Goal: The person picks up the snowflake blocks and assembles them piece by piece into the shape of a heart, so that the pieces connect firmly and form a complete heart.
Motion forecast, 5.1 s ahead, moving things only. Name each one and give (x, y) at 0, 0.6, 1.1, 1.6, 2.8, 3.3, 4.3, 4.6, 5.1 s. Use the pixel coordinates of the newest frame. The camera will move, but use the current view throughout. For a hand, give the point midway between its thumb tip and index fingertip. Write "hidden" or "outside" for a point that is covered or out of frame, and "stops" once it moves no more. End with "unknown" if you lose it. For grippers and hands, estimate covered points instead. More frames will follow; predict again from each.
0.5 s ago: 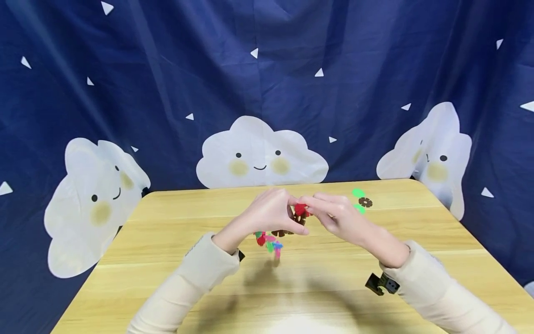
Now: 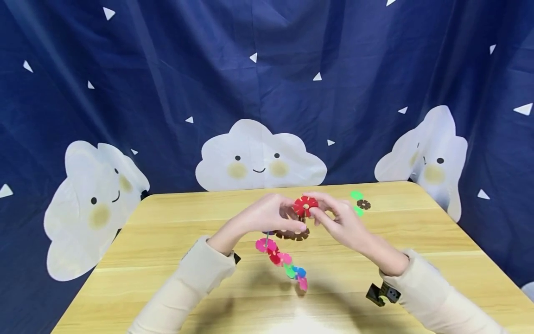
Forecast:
multicolored snowflake block chain: (279, 243) (281, 236) (272, 229) (271, 230) (277, 232) (281, 224) (286, 218) (289, 222) (292, 223)
teal snowflake block: hidden hidden (298, 211) (298, 213) (313, 205) (312, 196) (311, 191) (309, 192) (308, 196)
left hand: (302, 222) (300, 197) (292, 196) (289, 196) (291, 189) (294, 192) (296, 193) (293, 190) (293, 195)
right hand: (304, 205) (301, 200) (300, 214) (298, 222) (309, 203) (310, 192) (305, 191) (309, 185) (310, 193)

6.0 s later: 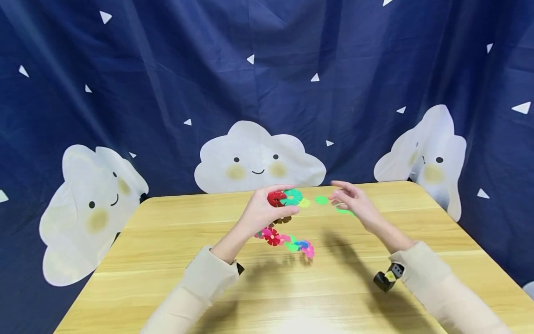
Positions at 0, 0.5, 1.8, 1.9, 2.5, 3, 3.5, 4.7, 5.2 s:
multicolored snowflake block chain: (281, 230) (278, 232) (278, 235) (279, 235) (281, 238) (286, 234) (285, 237) (269, 238) (271, 240)
teal snowflake block: (292, 198) (291, 200) (297, 201) (297, 202) (297, 204) (301, 202) (297, 198) (278, 203) (283, 208)
green snowflake block: (357, 212) (355, 213) (334, 194) (329, 193) (315, 201) (317, 198) (313, 197) (287, 196) (294, 202)
left hand: (296, 197) (295, 200) (301, 203) (301, 203) (304, 206) (307, 202) (301, 198) (285, 191) (290, 197)
right hand: (332, 189) (354, 217) (334, 193) (328, 192) (314, 200) (315, 198) (317, 197) (339, 199) (341, 217)

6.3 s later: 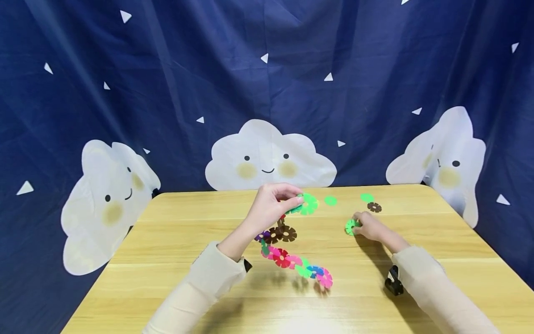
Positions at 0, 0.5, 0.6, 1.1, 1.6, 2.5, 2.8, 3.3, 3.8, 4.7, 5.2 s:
multicolored snowflake block chain: (282, 240) (283, 237) (284, 237) (291, 241) (295, 243) (299, 242) (307, 243) (302, 243) (292, 242) (296, 248) (295, 250)
green snowflake block: (308, 204) (304, 198) (305, 198) (309, 199) (312, 199) (309, 199) (305, 209) (300, 211) (290, 209) (297, 213) (295, 214)
green snowflake block: (352, 226) (334, 204) (333, 203) (335, 206) (330, 205) (323, 204) (321, 212) (317, 213) (308, 211) (316, 217) (314, 218)
brown snowflake block: (374, 207) (374, 207) (374, 207) (374, 207) (374, 207) (374, 207) (374, 207) (374, 207) (374, 207) (364, 218) (365, 225)
left hand: (303, 198) (300, 193) (301, 193) (305, 194) (306, 193) (303, 197) (311, 205) (318, 214) (308, 213) (315, 220) (314, 221)
right hand: (352, 228) (335, 207) (334, 203) (336, 209) (332, 213) (326, 207) (328, 214) (328, 211) (378, 204) (364, 219) (367, 228)

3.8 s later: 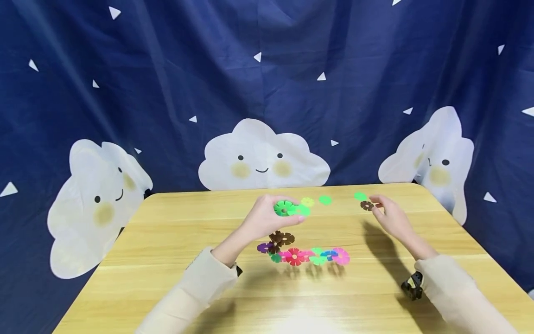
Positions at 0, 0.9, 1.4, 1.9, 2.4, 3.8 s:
multicolored snowflake block chain: (285, 242) (290, 248) (288, 249) (288, 246) (292, 241) (301, 243)
brown snowflake block: (367, 205) (357, 217) (357, 223) (345, 214) (331, 209) (323, 209)
right hand: (371, 203) (357, 218) (359, 227) (342, 216) (331, 204) (323, 203)

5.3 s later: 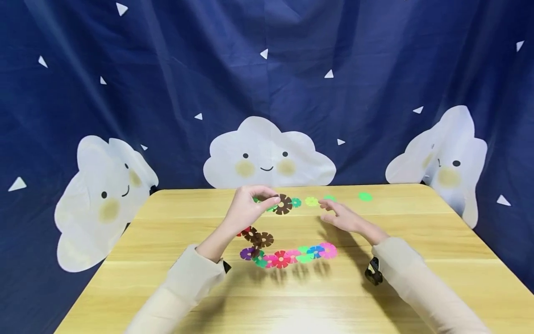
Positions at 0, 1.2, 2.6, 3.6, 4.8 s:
multicolored snowflake block chain: (267, 245) (269, 247) (274, 247) (279, 250) (295, 240)
brown snowflake block: (282, 204) (288, 211) (291, 208) (299, 215) (289, 216)
yellow snowflake block: (311, 201) (319, 220) (318, 208) (311, 218) (305, 217)
left hand: (279, 199) (285, 207) (289, 203) (297, 209) (308, 222)
right hand: (318, 208) (317, 221) (317, 206) (313, 217) (309, 225)

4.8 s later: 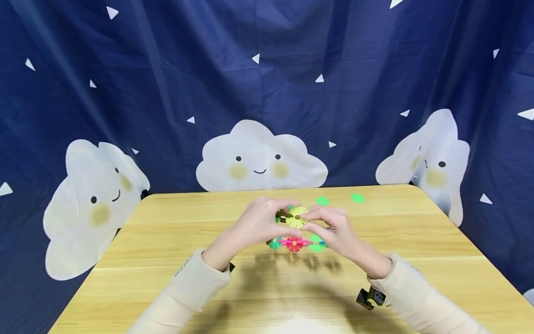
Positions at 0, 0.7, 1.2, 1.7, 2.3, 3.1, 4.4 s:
multicolored snowflake block chain: (288, 241) (268, 245) (264, 244) (262, 250) (265, 252) (266, 252) (274, 257)
brown snowflake block: (282, 217) (266, 214) (262, 215) (264, 219) (268, 220) (269, 218) (274, 217)
yellow snowflake block: (296, 217) (280, 214) (275, 215) (277, 221) (281, 222) (281, 221) (287, 220)
green snowflake block: (322, 201) (322, 201) (321, 201) (320, 207) (321, 217) (321, 208) (302, 214)
left hand: (300, 222) (283, 219) (278, 219) (280, 225) (283, 226) (284, 225) (293, 222)
right hand: (301, 226) (320, 196) (324, 207) (321, 213) (318, 222) (319, 208) (302, 216)

